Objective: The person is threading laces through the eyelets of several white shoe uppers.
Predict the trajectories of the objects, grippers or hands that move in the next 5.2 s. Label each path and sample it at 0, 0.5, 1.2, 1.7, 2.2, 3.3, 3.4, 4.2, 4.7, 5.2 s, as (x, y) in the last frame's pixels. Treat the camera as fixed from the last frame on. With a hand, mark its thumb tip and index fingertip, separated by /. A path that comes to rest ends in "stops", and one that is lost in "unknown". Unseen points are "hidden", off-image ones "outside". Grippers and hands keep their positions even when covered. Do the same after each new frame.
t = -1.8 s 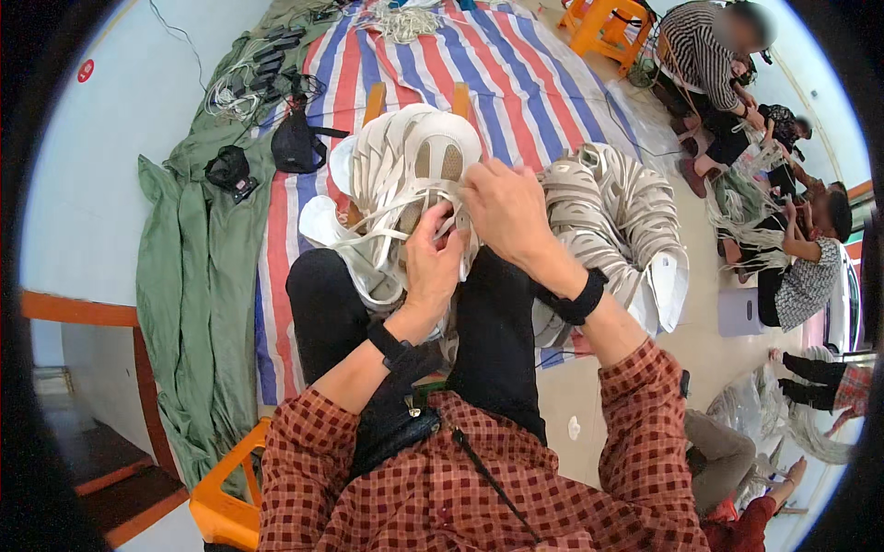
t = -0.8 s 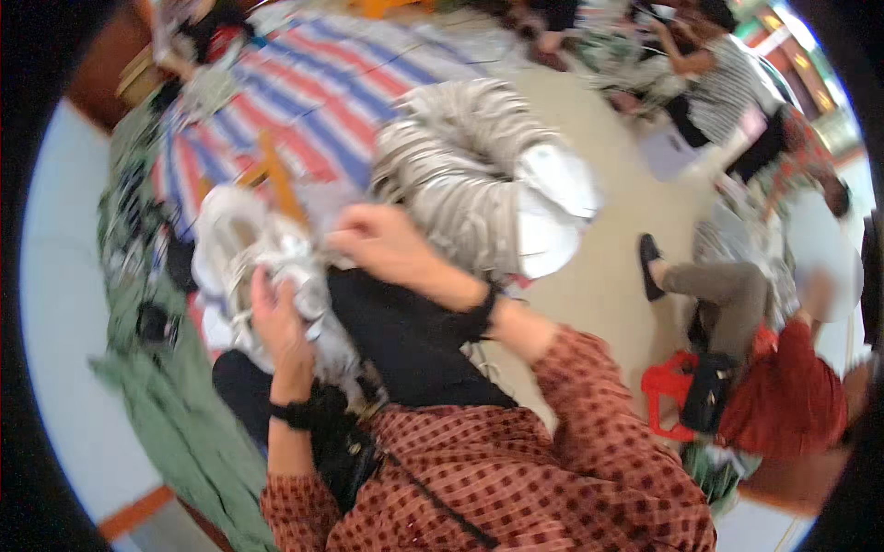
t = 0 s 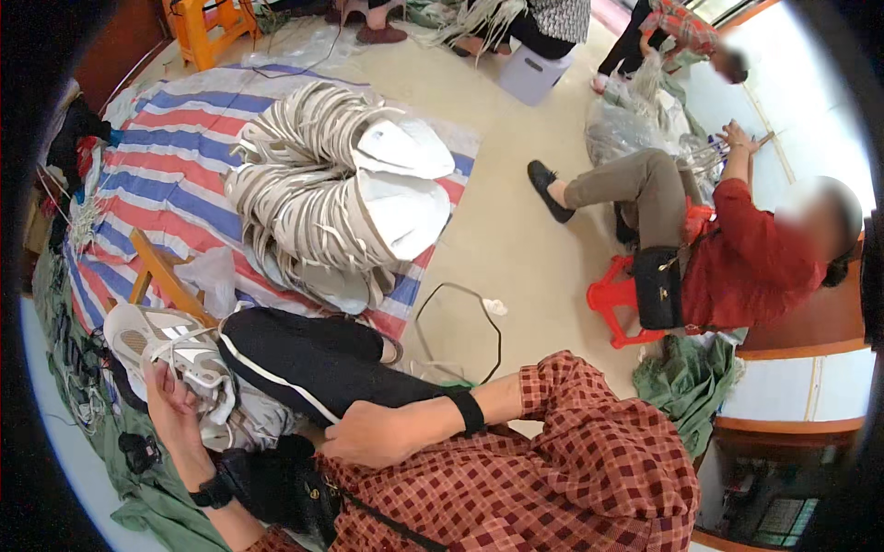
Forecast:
white and beige shoe upper: (168, 351) (165, 346) (166, 361) (169, 347) (164, 352) (181, 310) (158, 363) (159, 350) stops
flat white shoelace: (269, 377) (265, 381) (228, 389) (280, 404) (282, 393) stops
left hand: (149, 363)/(163, 362) (152, 340)/(158, 338) (178, 354)/(186, 357) (189, 346)/(198, 348) (166, 358)/(170, 352) (189, 321)/(183, 306) (188, 362)/(176, 342) (159, 353)/(154, 344) (164, 351)/(160, 340) (172, 350)/(168, 339)
right hand: (356, 458)/(356, 451) (363, 451)/(352, 447) (213, 354)/(200, 336) (206, 365)/(199, 358) (519, 222)/(517, 220) (529, 283)/(522, 285) (519, 291)/(512, 289) (536, 288)/(532, 289) (597, 282)/(594, 280) (596, 273)/(593, 271)

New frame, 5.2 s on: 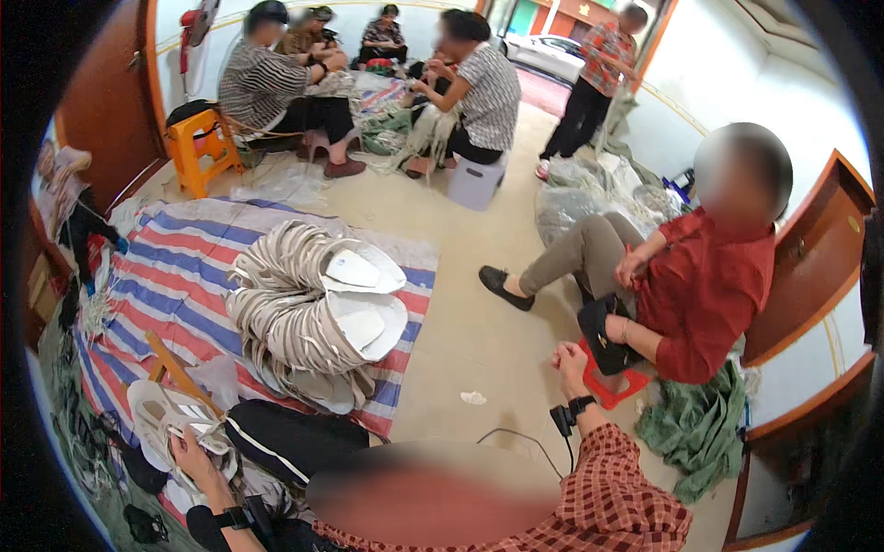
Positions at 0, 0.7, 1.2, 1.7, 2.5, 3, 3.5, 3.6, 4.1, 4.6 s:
white and beige shoe upper: (174, 424) (185, 421) (171, 420) (176, 425) (179, 421) (179, 421) (177, 412) (172, 405) (191, 417) (194, 415)
small blue-handled tool: hidden hidden (566, 344) (453, 376) (188, 407) (187, 410) hidden hidden hidden hidden
left hand: (184, 426)/(180, 419) (200, 422)/(198, 423) (179, 420)/(174, 412) (192, 420)/(189, 414) (200, 423)/(195, 418) (199, 421)/(194, 417) (196, 407)/(200, 410) (195, 405)/(196, 404) (206, 403)/(214, 410) (210, 407)/(219, 407)
right hand: (561, 346)/(558, 345) (553, 353)/(551, 347) (591, 345)/(584, 335) (548, 366)/(540, 372) (193, 408)/(188, 405) (200, 407)/(190, 407) (193, 395)/(184, 395) (191, 388)/(188, 389) (195, 396)/(189, 390) (204, 405)/(204, 402)

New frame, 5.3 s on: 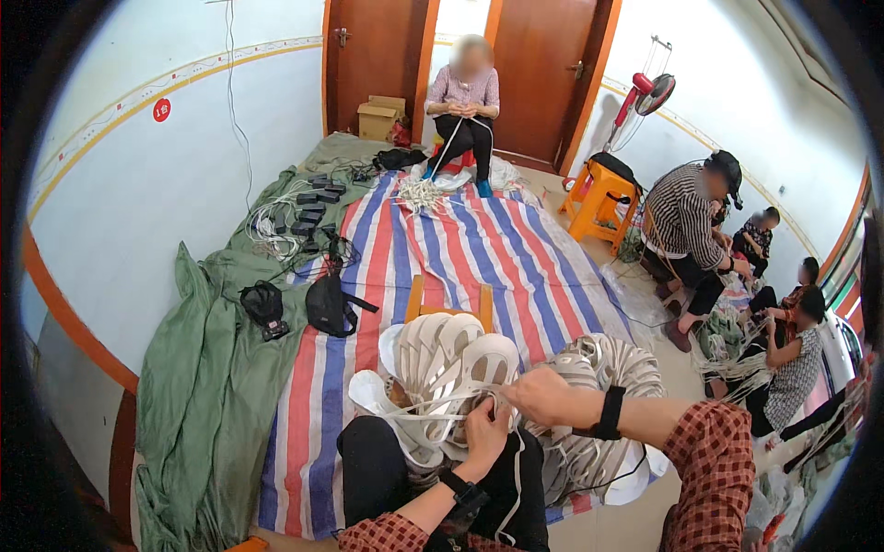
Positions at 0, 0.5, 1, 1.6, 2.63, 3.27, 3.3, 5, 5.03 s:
white and beige shoe upper: (483, 391) (481, 388) (480, 379) (485, 385) (468, 393) (456, 372) (457, 368) (468, 383) (468, 383)
small blue-handled tool: hidden hidden hidden (513, 387) hidden (738, 546) (745, 549) hidden hidden
left hand: (507, 404)/(501, 409) (505, 403)/(502, 403) (505, 394)/(501, 393) (505, 398)/(495, 407) (481, 402)/(475, 399) (462, 372)/(459, 369) (458, 370)/(455, 366) (483, 508)/(478, 505) (482, 512)/(477, 509)
right hand: (520, 406)/(515, 394) (513, 401)/(503, 387) (510, 389)/(506, 383) (531, 391)/(523, 387) (494, 410)/(497, 403) (747, 539)/(744, 541) (755, 543)/(752, 544) (546, 533)/(543, 524) (522, 537)/(520, 527)

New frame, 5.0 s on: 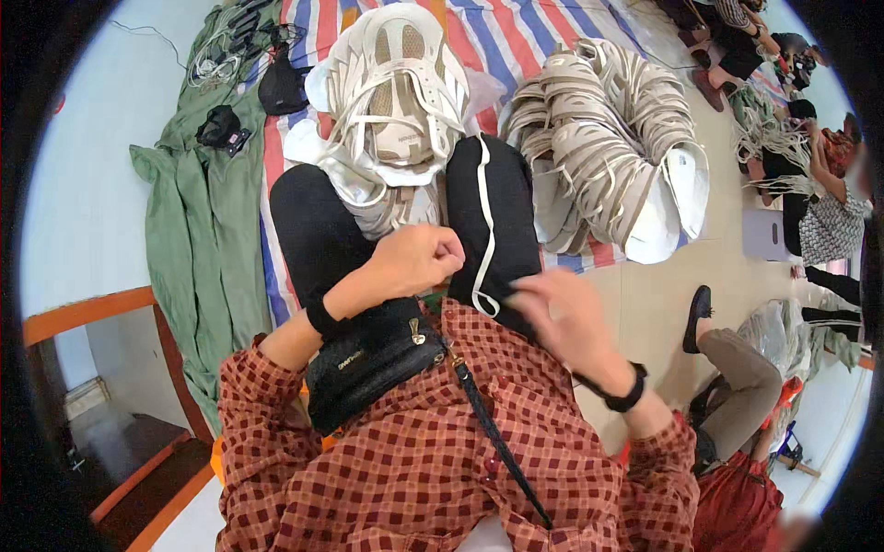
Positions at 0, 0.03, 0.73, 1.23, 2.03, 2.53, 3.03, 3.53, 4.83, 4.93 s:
flat white shoelace: (486, 207) (483, 211) (474, 188) (465, 142) (450, 140) (429, 93) (433, 97) (429, 128) (409, 110) (415, 109)
left hand: (451, 259)/(449, 255) (452, 265)/(450, 261) (403, 138)/(405, 118) (436, 112)/(426, 99) (425, 134)/(427, 105) (414, 125)/(412, 92) (416, 100)/(417, 106) (427, 197)/(421, 204) (370, 129)/(371, 115) (374, 128)/(376, 114)
right hand: (540, 297)/(534, 282) (507, 302)/(502, 286) (514, 243)/(493, 237) (439, 83)/(438, 81) (431, 97)/(439, 51) (445, 83)/(435, 62) (457, 99)/(435, 82) (451, 90)/(433, 72) (411, 102)/(403, 87) (420, 109)/(411, 93)

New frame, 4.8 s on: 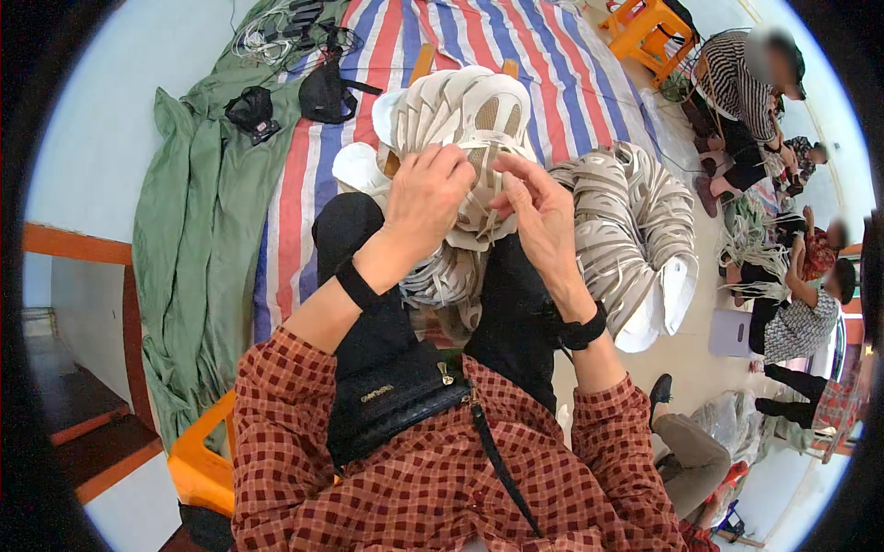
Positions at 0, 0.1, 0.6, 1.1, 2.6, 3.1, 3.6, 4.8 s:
white and beige shoe upper: (485, 159) (489, 161) (493, 156) (493, 156) (453, 145) (479, 156) (477, 161) (490, 156)
flat white shoelace: (492, 179) (496, 180) (483, 185) (466, 174) (483, 125) (495, 124) (493, 124) (485, 139)
left hand: (457, 187)/(464, 175) (462, 188)/(469, 176) (458, 171)/(455, 162) (450, 207)/(456, 186) (436, 135)/(433, 137) (461, 130)/(451, 138) (461, 134)/(450, 135) (448, 141)/(464, 122)
right hand: (509, 180)/(502, 161) (512, 188)/(505, 169) (493, 200)/(482, 193) (466, 199)/(464, 208) (473, 126)/(478, 133) (499, 127)/(503, 134) (496, 134)/(499, 137) (475, 187)/(480, 174)

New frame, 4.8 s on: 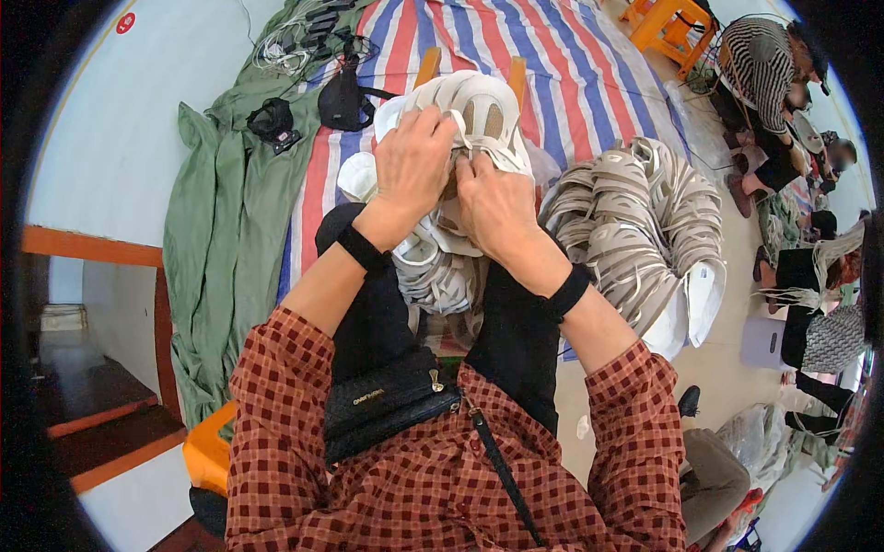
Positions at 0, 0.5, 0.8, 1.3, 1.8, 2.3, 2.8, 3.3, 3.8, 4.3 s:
white and beige shoe upper: (478, 159) (485, 154) (469, 157) (476, 160) (500, 157) (494, 150) (495, 150) (502, 154) stops
flat white shoelace: (467, 142) (470, 141) (454, 148) (506, 139) (506, 139) (506, 139) (491, 139) (506, 157) (511, 152) (528, 149)
nested stack of white shoe uppers: (428, 103) (428, 103) (428, 103) (424, 123) (464, 121) (462, 100) stops
left hand: (436, 147)/(449, 126) (446, 146)/(452, 137) (428, 156)/(431, 147) (433, 221)/(408, 176) (424, 156)/(429, 142) (460, 154)/(464, 116) (458, 144)/(469, 119) (444, 186)/(465, 174) (453, 105)/(471, 112) (526, 134)/(530, 144)
right hand: (468, 192)/(472, 178) (475, 187)/(477, 174) (449, 178)/(453, 168) (508, 214)/(536, 161) (531, 209)/(550, 189) (518, 221)/(540, 169) (502, 167)/(519, 159) (519, 214)/(519, 205) (514, 214)/(519, 200) (540, 134)/(541, 136)

